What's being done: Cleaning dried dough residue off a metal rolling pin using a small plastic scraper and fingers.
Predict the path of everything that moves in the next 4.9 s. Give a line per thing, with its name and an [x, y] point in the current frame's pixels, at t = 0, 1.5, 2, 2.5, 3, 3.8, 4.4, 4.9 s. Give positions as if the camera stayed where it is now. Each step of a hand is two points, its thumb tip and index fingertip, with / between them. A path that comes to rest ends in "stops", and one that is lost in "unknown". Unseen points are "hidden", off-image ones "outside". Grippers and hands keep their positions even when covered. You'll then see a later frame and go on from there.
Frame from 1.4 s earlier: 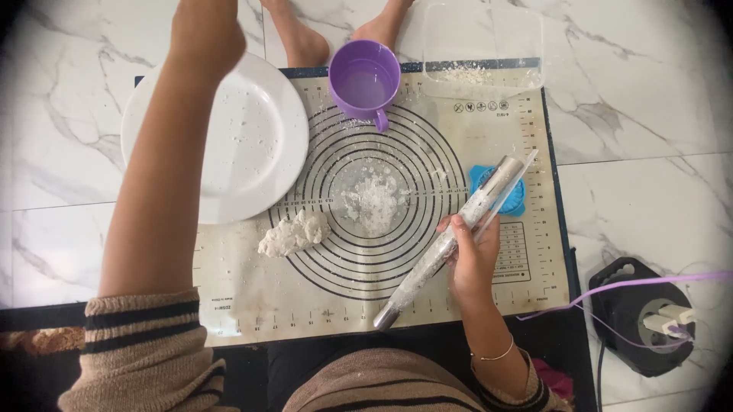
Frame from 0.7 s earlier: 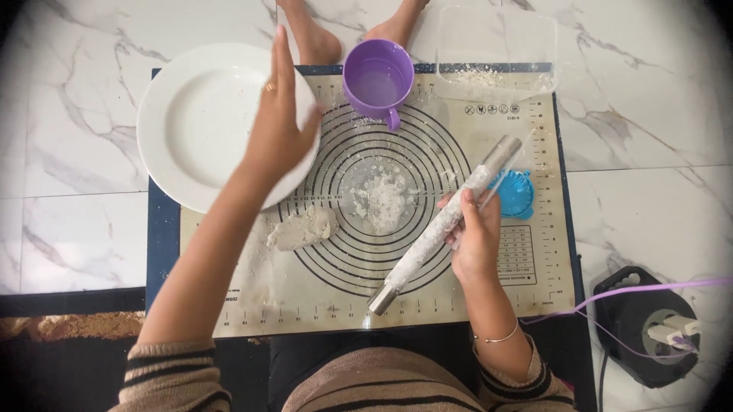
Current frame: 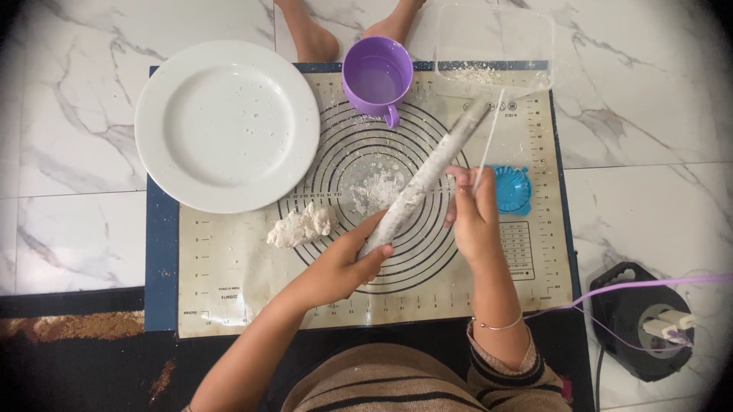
metal rolling pin: [421, 183] [391, 206] [390, 207] [389, 205] [403, 215] [393, 206] [389, 207] [387, 209]
small translucent plastic scraper: [489, 140] [356, 278] [368, 256] [387, 228] [396, 263] [366, 255] [380, 218] [380, 218]
left hand: [387, 245]/[388, 212] [329, 216]/[387, 232] [311, 214]/[376, 226] [301, 213]/[375, 228] [317, 222]/[383, 232] [303, 237]/[374, 234] [295, 240]/[374, 236] [289, 235]/[371, 234]
right hand: [464, 173]/[457, 173] [373, 301]/[365, 282] [384, 276]/[378, 271] [395, 244]/[391, 240] [407, 260]/[396, 246] [385, 263]/[400, 263] [397, 226]/[415, 240] [399, 225]/[418, 243]

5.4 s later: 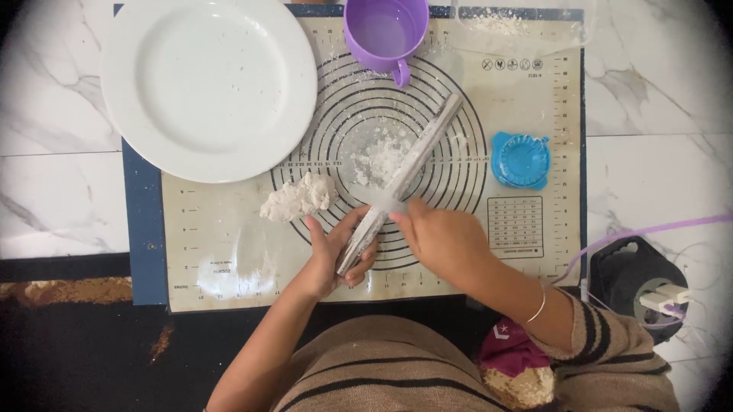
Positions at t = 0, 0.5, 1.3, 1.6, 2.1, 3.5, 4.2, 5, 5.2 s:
small translucent plastic scraper: [380, 200] [393, 181] [362, 228] [434, 122] [418, 151] [433, 105] [397, 174] [361, 252] [399, 194]
left hand: [296, 214]/[379, 208] [297, 214]/[379, 209] [288, 217]/[380, 217] [286, 218]/[380, 209] [287, 214]/[379, 208] [287, 213]/[380, 208] [296, 219]/[378, 204] [289, 238]/[381, 203] [286, 245]/[378, 203]
right hand: [403, 203]/[424, 219] [408, 188]/[426, 207] [387, 233]/[406, 240] [442, 146]/[458, 168] [431, 170]/[448, 187] [445, 126]/[464, 153] [413, 191]/[429, 210] [377, 262]/[400, 272] [410, 210]/[424, 228]

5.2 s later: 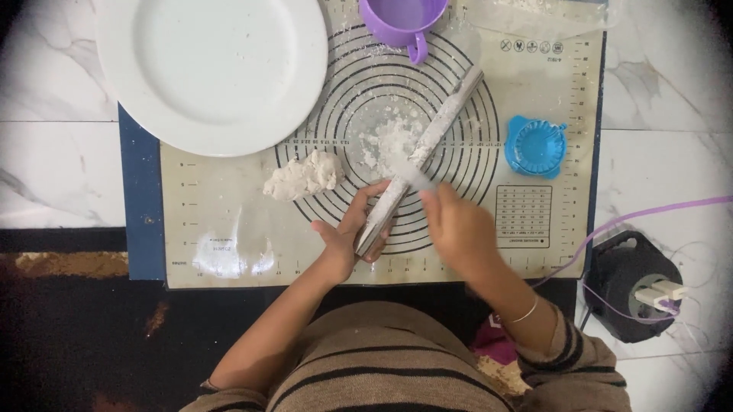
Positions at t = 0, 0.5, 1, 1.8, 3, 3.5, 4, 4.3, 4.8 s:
small translucent plastic scraper: [412, 175] [425, 163] [402, 180] [441, 94] [440, 126] [468, 94] [416, 152] [399, 170] [450, 94]
left hand: [295, 221]/[389, 183] [293, 225]/[389, 182] [290, 205]/[389, 186] [297, 196]/[392, 182] [294, 190]/[392, 184] [296, 202]/[392, 188] [310, 240]/[396, 188] [299, 228]/[392, 194] [296, 227]/[391, 187]
right hand: [423, 192]/[435, 212] [435, 185]/[445, 200] [415, 198]/[433, 210] [450, 123]/[467, 139] [451, 144]/[459, 166] [472, 126]/[486, 143] [433, 165]/[452, 181] [412, 187]/[429, 201] [462, 116]/[473, 141]

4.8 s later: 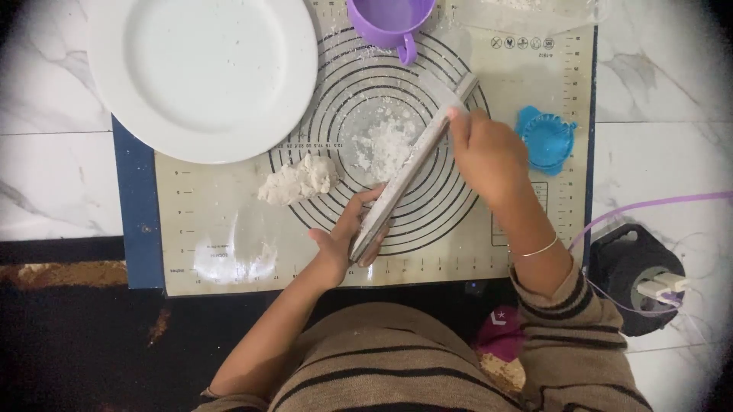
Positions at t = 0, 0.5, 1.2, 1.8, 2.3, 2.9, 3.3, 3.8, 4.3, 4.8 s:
small translucent plastic scraper: [442, 95] [438, 112] [449, 100] [411, 143] [432, 117] [379, 238] [376, 231] [370, 234] [365, 233] [396, 191]
left hand: [291, 230]/[386, 188] [318, 253]/[392, 189] [295, 230]/[389, 190] [292, 212]/[385, 193] [295, 200]/[386, 188] [356, 260]/[394, 184] [366, 262]/[391, 187] [375, 265]/[391, 197] [364, 257]/[389, 188] [366, 268]/[390, 200]
right hand: [454, 116]/[466, 141] [448, 124]/[464, 150] [455, 122]/[468, 149] [425, 158]/[442, 180] [454, 134]/[464, 145] [412, 266]/[399, 245] [401, 257]/[395, 247] [398, 246]/[392, 243] [394, 241]/[390, 240] [413, 214]/[406, 209]

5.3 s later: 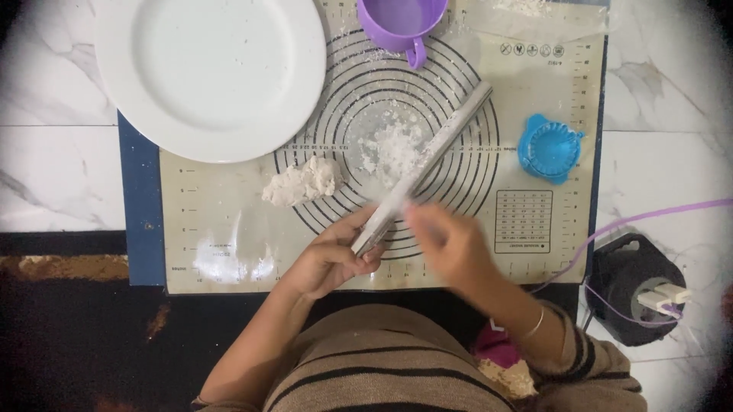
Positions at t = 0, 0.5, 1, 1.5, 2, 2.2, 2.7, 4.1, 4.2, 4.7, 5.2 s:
metal rolling pin: [421, 168] [419, 168] [417, 178] [413, 177] [413, 175] [413, 179] [413, 180] [427, 182] stops
small translucent plastic scraper: [392, 199] [365, 226] [431, 151] [434, 140] [403, 178] [443, 132] [428, 141] [374, 238] [388, 216] [361, 257] [415, 185]
left hand: [361, 266]/[392, 203] [353, 266]/[387, 206] [357, 274]/[385, 206] [355, 273]/[383, 203] [350, 268]/[379, 202] [352, 273]/[379, 205] [354, 271]/[380, 206] [368, 276]/[394, 219] [363, 274]/[395, 226] [359, 277]/[386, 208] [360, 276]/[385, 208]
right hand: [409, 228]/[405, 222] [400, 235]/[393, 227] [444, 180]/[440, 174] [442, 171]/[441, 164] [423, 192]/[421, 185] [454, 154]/[455, 149] [440, 170]/[439, 157] [399, 259]/[391, 244] [407, 246]/[398, 232] [393, 266]/[387, 260] [430, 219]/[425, 208]

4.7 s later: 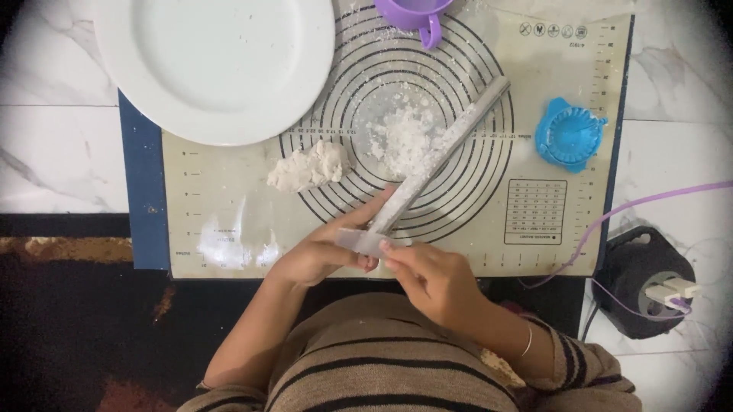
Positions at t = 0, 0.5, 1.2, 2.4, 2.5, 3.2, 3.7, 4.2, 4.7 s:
small translucent plastic scraper: [365, 243] [423, 169] [404, 189] [404, 174] [443, 134] [417, 150] [452, 123] [410, 176] [360, 260]
left hand: [363, 264]/[392, 192] [364, 262]/[391, 193] [363, 259]/[386, 199] [351, 251]/[382, 185] [351, 250]/[382, 184] [352, 250]/[383, 185] [352, 251]/[382, 185] [355, 249]/[387, 193] [351, 256]/[389, 199]
right hand: [398, 253]/[392, 246] [438, 204]/[433, 193] [431, 208]/[425, 192] [432, 190]/[429, 179] [459, 161]/[457, 149] [447, 172]/[443, 157] [473, 145]/[474, 134] [439, 218]/[426, 182] [394, 287]/[380, 263]

